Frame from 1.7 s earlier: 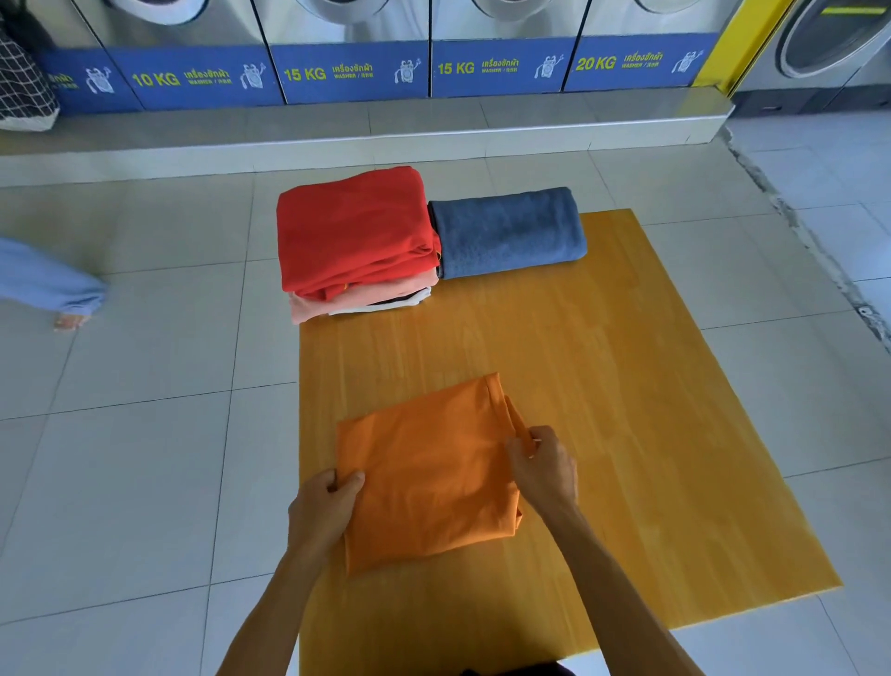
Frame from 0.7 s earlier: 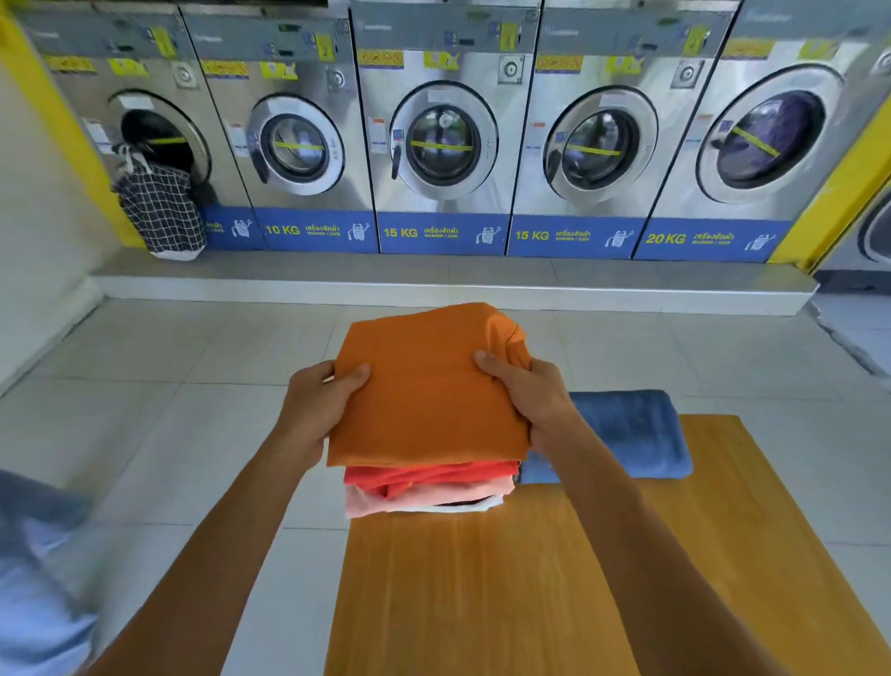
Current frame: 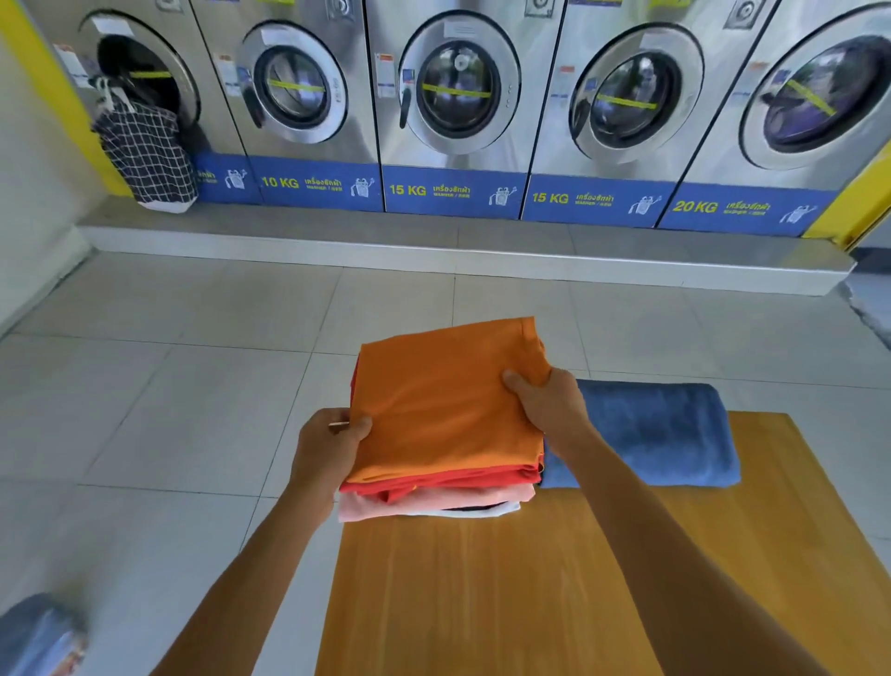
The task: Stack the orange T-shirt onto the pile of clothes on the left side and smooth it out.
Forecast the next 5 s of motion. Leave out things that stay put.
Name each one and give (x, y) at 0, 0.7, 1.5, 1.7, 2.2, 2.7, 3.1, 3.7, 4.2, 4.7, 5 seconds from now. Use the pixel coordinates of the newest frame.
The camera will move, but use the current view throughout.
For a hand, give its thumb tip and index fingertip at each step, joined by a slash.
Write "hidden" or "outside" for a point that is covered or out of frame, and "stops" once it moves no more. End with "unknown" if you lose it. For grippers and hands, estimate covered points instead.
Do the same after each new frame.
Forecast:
left hand: (365, 412)/(357, 409) (437, 374)/(416, 342) (474, 385)/(454, 348) (476, 385)/(455, 348) (476, 386)/(454, 348) (475, 387)/(455, 350) (474, 386)/(450, 349) (479, 390)/(457, 354) (475, 396)/(445, 360) (366, 391)/(345, 359) (494, 330)/(492, 315)
right hand: (505, 368)/(521, 378) (465, 366)/(492, 338) (531, 358)/(527, 365) (539, 351)/(530, 348) (526, 361)/(518, 357) (518, 344)/(514, 358) (486, 347)/(484, 354) (497, 325)/(504, 332) (458, 351)/(462, 331) (505, 367)/(532, 351) (509, 426)/(527, 441)

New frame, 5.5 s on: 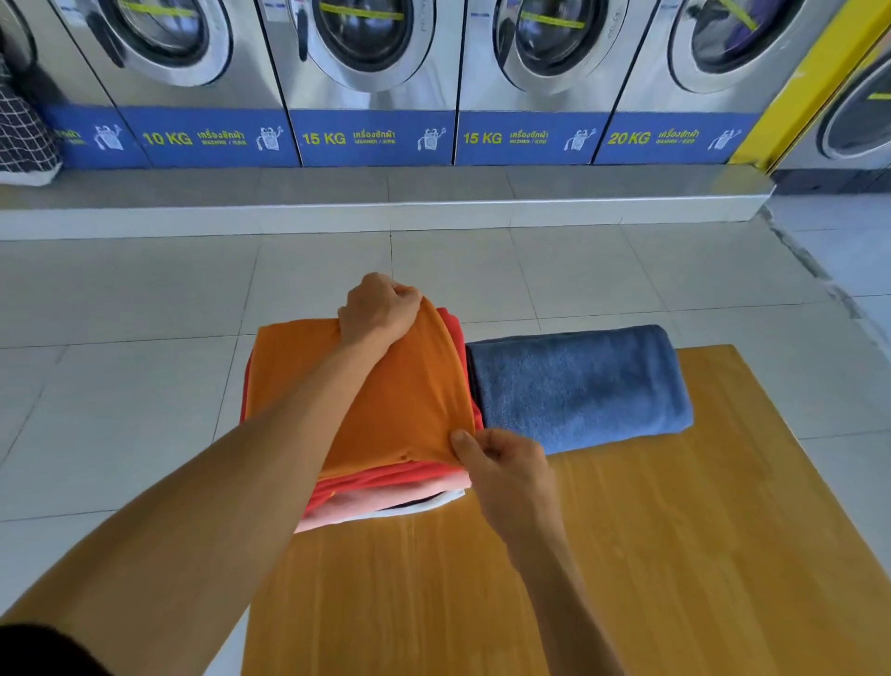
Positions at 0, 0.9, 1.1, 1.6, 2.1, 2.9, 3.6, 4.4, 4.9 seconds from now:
left hand: (417, 283)/(402, 292) (302, 323)/(299, 295) (341, 380)/(329, 335) (221, 342)/(240, 360) (261, 328)/(252, 344) (252, 430)/(240, 473) (327, 356)/(332, 321) (424, 321)/(406, 283) (444, 318)/(401, 294)
right hand: (457, 431)/(458, 457) (417, 346)/(427, 304) (361, 333)/(380, 299) (373, 327)/(411, 301) (374, 339)/(410, 307) (273, 378)/(286, 341) (419, 390)/(445, 389) (437, 402)/(444, 408) (452, 410)/(462, 460)

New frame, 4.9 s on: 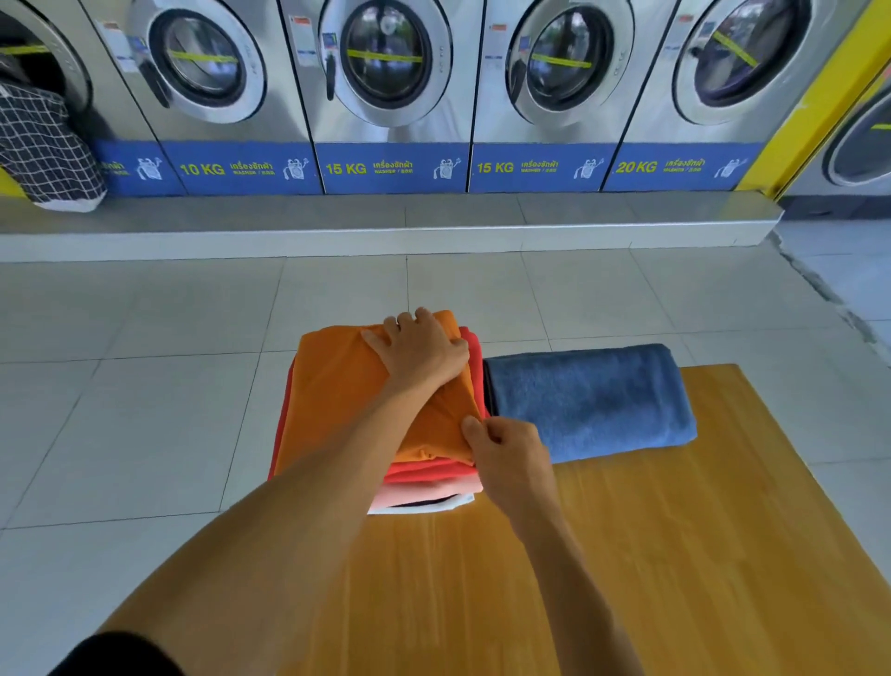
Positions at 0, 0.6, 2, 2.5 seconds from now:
left hand: (464, 335)/(424, 312) (466, 297)/(448, 305) (278, 384)/(262, 380) (329, 418)/(296, 400)
right hand: (472, 416)/(481, 461) (463, 426)/(473, 468) (390, 352)/(405, 321) (421, 378)/(447, 342)

